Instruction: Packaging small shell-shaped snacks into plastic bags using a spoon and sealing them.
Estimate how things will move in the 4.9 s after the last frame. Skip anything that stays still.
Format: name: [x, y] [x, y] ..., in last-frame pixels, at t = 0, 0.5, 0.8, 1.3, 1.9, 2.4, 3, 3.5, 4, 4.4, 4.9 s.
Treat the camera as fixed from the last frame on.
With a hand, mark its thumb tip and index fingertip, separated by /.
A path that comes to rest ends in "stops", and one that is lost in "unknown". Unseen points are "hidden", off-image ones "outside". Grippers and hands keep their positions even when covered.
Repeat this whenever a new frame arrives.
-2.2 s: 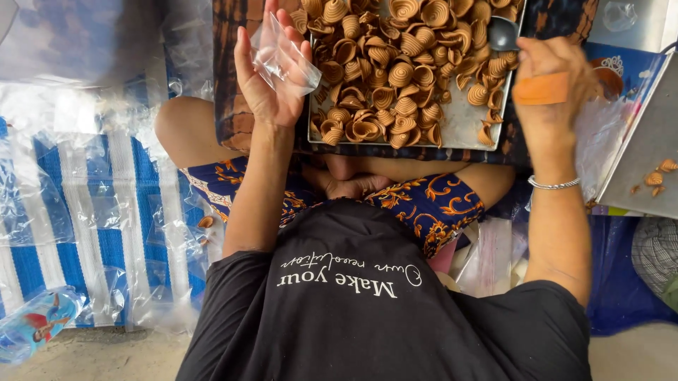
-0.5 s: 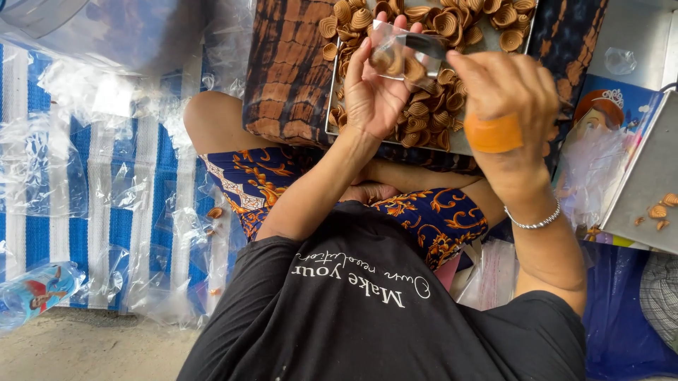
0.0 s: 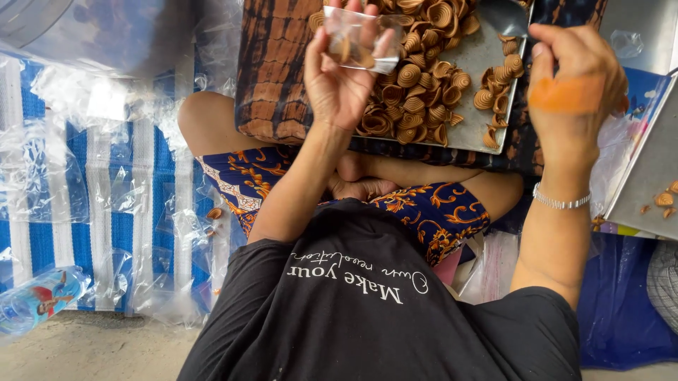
black plastic spoon: [515, 24] [462, 54] [476, 50] [462, 45] [492, 10] [482, 49] stops
small clear plastic bag: [360, 40] [358, 30] [366, 31] [399, 38] [418, 45] [417, 48] [425, 66] [427, 62] [431, 66] [423, 63] [428, 68]
left hand: [323, 31]/[339, 2] [323, 18]/outside [334, 15]/outside [388, 33]/outside [399, 52]/[404, 17] [410, 56]/[405, 12] [430, 76]/[430, 22] [423, 77]/[422, 20] [430, 84]/[429, 20] [418, 76]/[421, 18] [421, 80]/[416, 14]
right hand: [539, 46]/[530, 32] [471, 54]/[463, 45] [487, 52]/[480, 39] [484, 47]/[472, 38] [524, 28]/[518, 14] [510, 41]/[508, 33] [452, 52]/[457, 43] [458, 64]/[465, 49] [460, 60]/[462, 54] [460, 60]/[467, 53] [477, 62]/[485, 52]

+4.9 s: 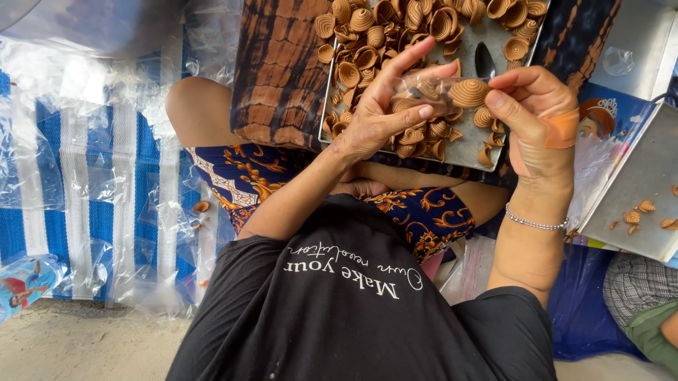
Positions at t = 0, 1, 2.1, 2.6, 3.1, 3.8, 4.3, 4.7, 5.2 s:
small clear plastic bag: [436, 93] [422, 86] [434, 95] [569, 161] [632, 192] [635, 196] hidden hidden hidden
left hand: [431, 111]/[432, 42] [407, 84]/[427, 45] [419, 89]/[436, 58] [331, 65]/[346, 13] [171, 53]/[169, 5] [239, 58]/[220, 37] [204, 45]/[216, 39] unknown
right hand: [486, 94]/[496, 84] [442, 103]/[448, 83] [470, 98]/[467, 90] unknown

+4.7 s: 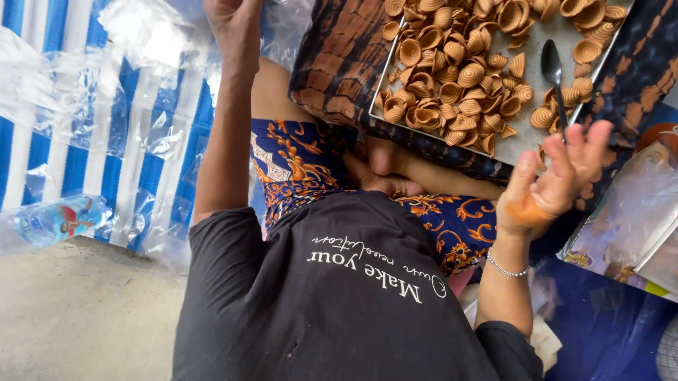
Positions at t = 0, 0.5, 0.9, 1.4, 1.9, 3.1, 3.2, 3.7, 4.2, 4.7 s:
small clear plastic bag: hidden [424, 90] [427, 103] [420, 112] [421, 108] [416, 117] [417, 119] [417, 119] [420, 126] [418, 126]
small clear plastic bag: hidden [381, 146] [363, 147] stops
right hand: [533, 155]/[547, 142] [437, 119]/[447, 95] [439, 115]/[452, 93] [441, 123]/[448, 112] [444, 118]/[456, 106] [448, 119]/[454, 113] [452, 116]/[454, 110] [448, 118]/[446, 120] [456, 121]/[454, 123] [454, 149]/[430, 135]

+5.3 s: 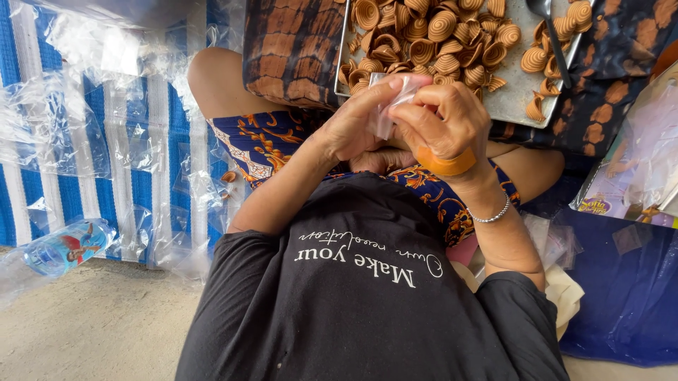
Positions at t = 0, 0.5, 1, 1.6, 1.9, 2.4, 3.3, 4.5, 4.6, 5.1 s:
black plastic spoon: [550, 26] [550, 26] [550, 26] [550, 26] [550, 26] [550, 26] [544, 10] [492, 44] [499, 37] [430, 12]
small clear plastic bag: [392, 102] [413, 77] [411, 71] [396, 79] [400, 79] [387, 63] [335, 31] [353, 13] [366, 10] [399, 7]
left hand: [400, 79]/[428, 82] [408, 100]/[400, 34] [396, 93]/[405, 62] [420, 92]/[441, 62] [435, 105]/[452, 70] [375, 41]/[407, 5] outside outside outside outside
right hand: [393, 108]/[395, 109] [443, 86]/[446, 94] [427, 96]/[417, 107] [458, 97]/[401, 74] [479, 99]/[405, 70] [467, 100]/[407, 54] [540, 18]/[558, 21] [502, 45]/[500, 34] [512, 44]/[508, 34] [456, 28]/[442, 1]

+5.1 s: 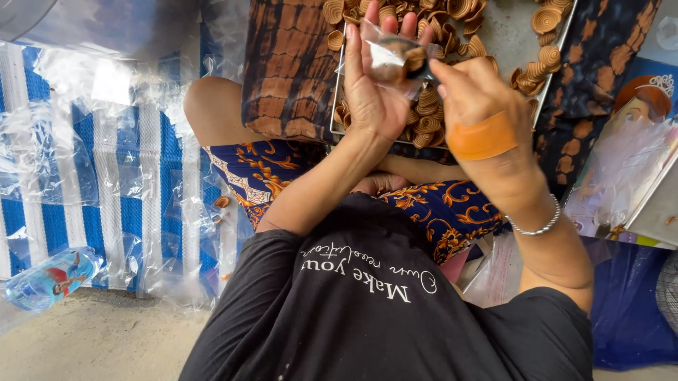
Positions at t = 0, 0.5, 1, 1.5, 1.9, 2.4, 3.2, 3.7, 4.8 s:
black plastic spoon: [422, 70] [533, 46] [472, 76] [499, 77] [434, 58] [445, 49] [506, 69] stops
small clear plastic bag: [392, 59] [367, 45] [367, 56] [383, 54] [400, 54] [412, 52] [427, 75] [449, 107] [457, 124]
left hand: [348, 29]/[375, 4] [319, 15]/[357, 3] [320, 24]/[352, 4] [340, 24]/[367, 3] [355, 28]/[381, 6] [369, 22]/outside [386, 51]/[419, 14] [437, 121]/[451, 70] [443, 129]/[456, 86]
right hand: [445, 85]/[432, 61] [552, 63]/[548, 47] [448, 66]/[448, 58] [509, 82]/[502, 67] [469, 70]/[443, 57] [481, 58]/[458, 61] [462, 87]/[458, 82] [514, 109]/[522, 110] [458, 114]/[482, 118]

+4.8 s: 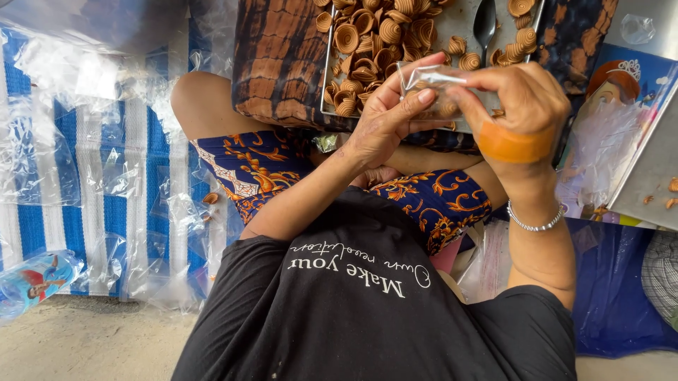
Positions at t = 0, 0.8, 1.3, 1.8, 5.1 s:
small clear plastic bag: [443, 91] [407, 54] [409, 60] [406, 60] hidden
left hand: [430, 96]/[440, 57] [391, 65]/[396, 25] [390, 69]/[399, 26] [384, 68]/[397, 31] [213, 60]/[225, 30]
right hand: [443, 81]/[467, 81] [377, 168]/[359, 160] [359, 167]/[364, 159] [427, 139]/[427, 134] [648, 97]/[648, 94]

